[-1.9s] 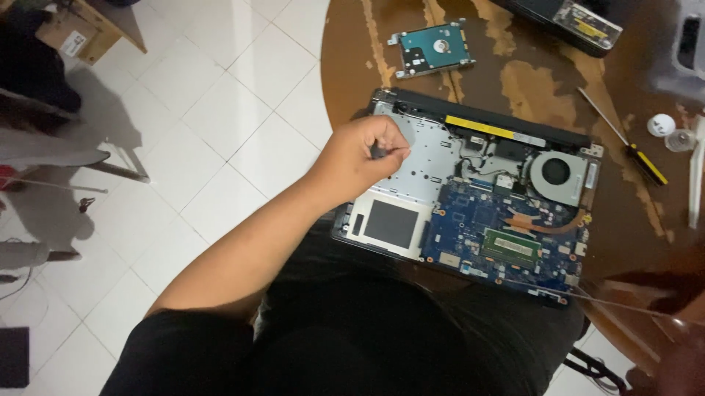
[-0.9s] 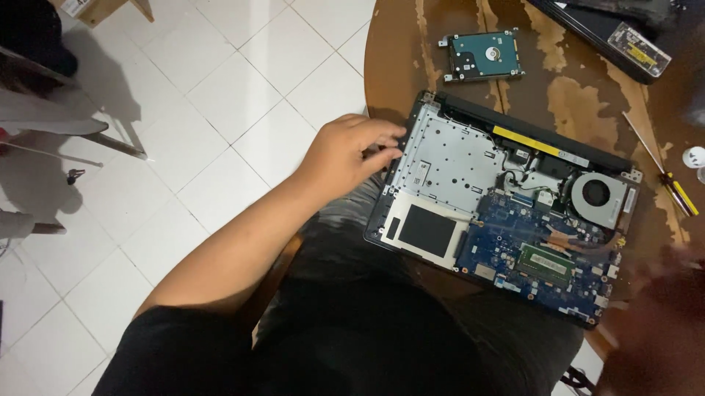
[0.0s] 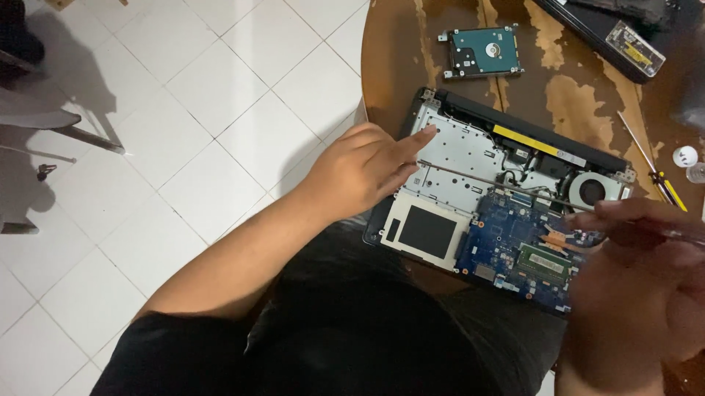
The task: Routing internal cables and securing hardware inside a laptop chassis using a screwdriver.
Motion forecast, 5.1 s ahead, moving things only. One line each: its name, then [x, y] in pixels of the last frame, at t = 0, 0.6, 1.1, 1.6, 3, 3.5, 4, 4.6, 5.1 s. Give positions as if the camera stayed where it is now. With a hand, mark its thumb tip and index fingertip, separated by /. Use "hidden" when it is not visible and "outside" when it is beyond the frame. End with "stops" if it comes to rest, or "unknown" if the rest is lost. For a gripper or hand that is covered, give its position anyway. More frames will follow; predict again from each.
long screwdriver with clear and red handle: [573, 206] [541, 166] [528, 157] [523, 156] [597, 267] [584, 239] [552, 171] [501, 124] [489, 112]
tiny black screw: hidden [403, 148] [401, 147] [402, 146] [413, 177] hidden hidden hidden hidden
left hand: [416, 164]/[427, 134] [405, 153]/[407, 113] [400, 151]/[404, 113] [402, 147]/[414, 115] [407, 176]/[409, 180] [414, 165]/[417, 168] [419, 149]/[414, 109] [410, 145]/[421, 102] [395, 142]/[402, 93]
right hand: [692, 246]/[637, 221] [635, 187]/[644, 156] [609, 156]/[621, 145] [594, 159]/[615, 145] [644, 255]/[619, 245] unknown

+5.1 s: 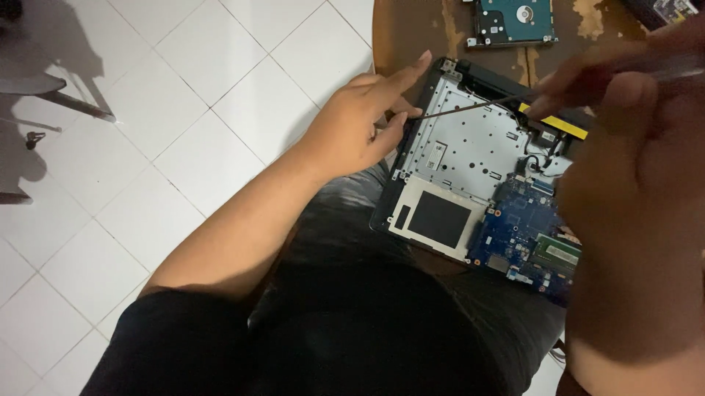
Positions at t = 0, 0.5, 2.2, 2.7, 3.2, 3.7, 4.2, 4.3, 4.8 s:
long screwdriver with clear and red handle: [534, 92] [526, 93] [499, 56] [497, 53] [495, 51] [510, 61] [487, 58] [474, 76] [489, 114]
left hand: [408, 119]/[422, 63] [412, 128]/[423, 81] [425, 115]/[443, 109] [433, 112]/[444, 108] [431, 113]/[442, 110] [435, 117]/[442, 103] [428, 116]/[443, 109] [432, 117]/[441, 112] [409, 125]/[426, 115]
right hand: [639, 70]/[605, 54] [633, 67]/[606, 46] [580, 8]/outside unknown

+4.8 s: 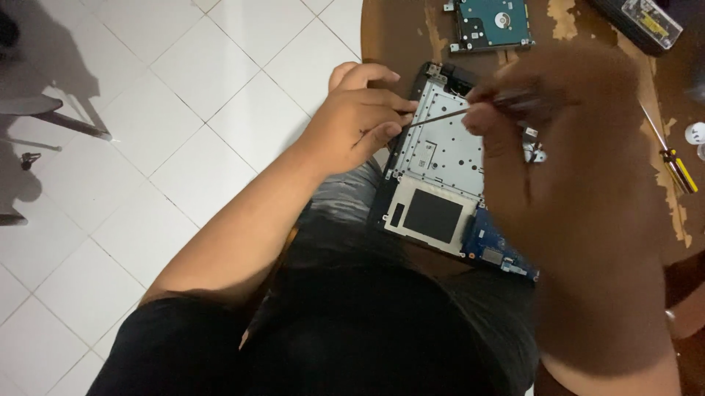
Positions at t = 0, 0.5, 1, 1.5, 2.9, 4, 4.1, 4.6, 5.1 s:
long screwdriver with clear and red handle: [469, 109] [610, 155] [641, 186] [643, 186] [681, 207] [671, 229] [652, 234] [620, 247] [635, 242]
tiny black screw: hidden hidden hidden hidden hidden hidden hidden [471, 140] [455, 134]
left hand: [398, 126]/[414, 117] [412, 138]/[416, 124] [411, 137]/[410, 132] [419, 141]/[420, 129] [480, 164]/[473, 161] [473, 107]/[466, 123] [468, 109]/[465, 127] [460, 134]/[471, 142] [449, 132]/[453, 134]
right hand: [490, 106]/[507, 85] [682, 156]/[651, 158] [695, 182]/[670, 186] [704, 183]/[673, 185] outside outside outside outside outside/[688, 270]

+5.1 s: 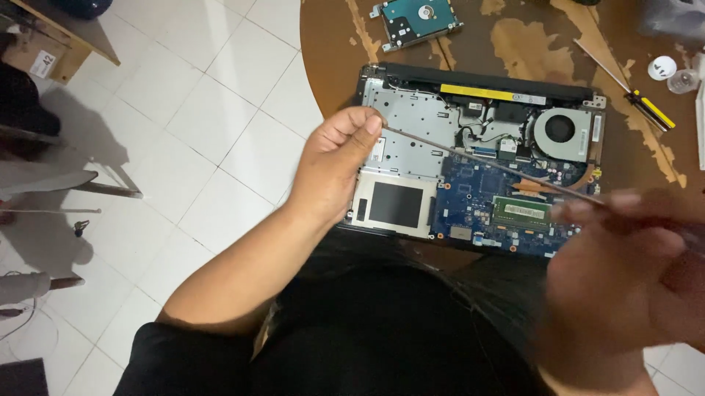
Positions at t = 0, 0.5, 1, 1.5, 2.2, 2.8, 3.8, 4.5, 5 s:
long screwdriver with clear and red handle: [567, 190] [497, 152] [451, 132] [424, 136] [455, 150] [471, 165] [486, 167] [464, 158] [457, 147]
tiny black screw: [382, 125] [353, 123] [350, 147] [349, 152] [351, 144] hidden [342, 151] [351, 152] hidden
left hand: [375, 125]/[382, 125] [344, 120]/[352, 121] [331, 144]/[351, 145] [345, 166]/[351, 158] [342, 150]/[345, 150] [353, 160]/[353, 156] [334, 151]/[336, 148] [343, 151]/[345, 149] [346, 151]/[353, 153]
right hand: [668, 236]/[629, 208] [572, 163]/[582, 156] [489, 110]/[505, 111] [461, 121]/[482, 119] [509, 142]/[541, 145] [524, 166]/[565, 172] [551, 173]/[536, 168] [513, 153]/[511, 152] [506, 145]/[533, 152]

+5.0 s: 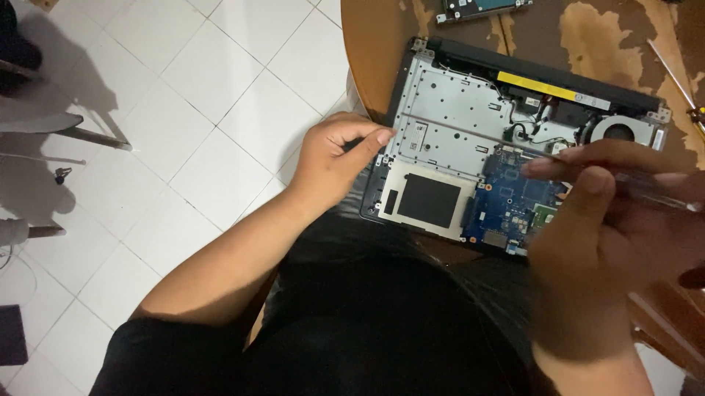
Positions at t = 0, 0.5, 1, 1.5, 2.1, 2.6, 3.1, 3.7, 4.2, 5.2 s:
long screwdriver with clear and red handle: [545, 155] [589, 165] [572, 162] [581, 163] [582, 167] [561, 166] [546, 165] [538, 166] [531, 165] [528, 162]
left hand: [385, 136]/[392, 139] [410, 183]/[412, 178] [379, 138]/[377, 121] [386, 142]/[385, 106] [388, 144]/[379, 118] [389, 144]/[380, 138] [390, 143]/[382, 136] [385, 127]/[382, 129] [384, 142]/[380, 140] [379, 139]/[380, 139]
right hand: [609, 162]/[656, 178] [700, 195]/[653, 181] [672, 182]/[631, 172] [681, 185]/[643, 176] [679, 183]/[638, 176] [640, 172]/[605, 168] [622, 163]/[598, 171] [607, 168]/[662, 159] [593, 163]/[644, 158] [596, 165]/[642, 163]

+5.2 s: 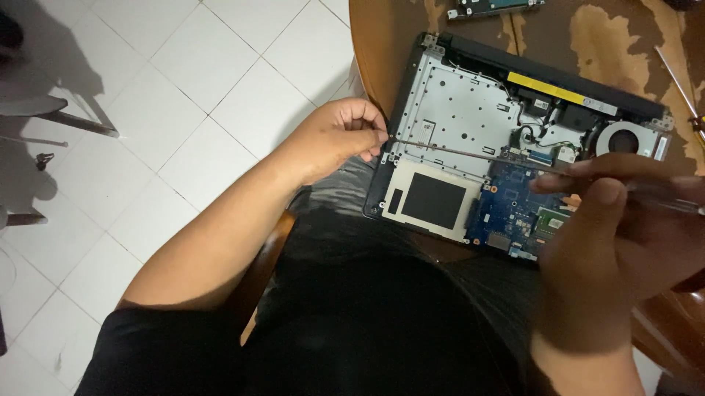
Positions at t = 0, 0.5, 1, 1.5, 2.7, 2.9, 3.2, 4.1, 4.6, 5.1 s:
right hand: [616, 176]/[667, 176] [611, 184]/[661, 184] [624, 182]/[616, 183] [617, 182]/[666, 186] [627, 173]/[646, 166] [625, 175]/[608, 171] [621, 179]/[658, 175] [621, 186]/[664, 187] [622, 183]/[656, 190] [622, 179]/[655, 193]

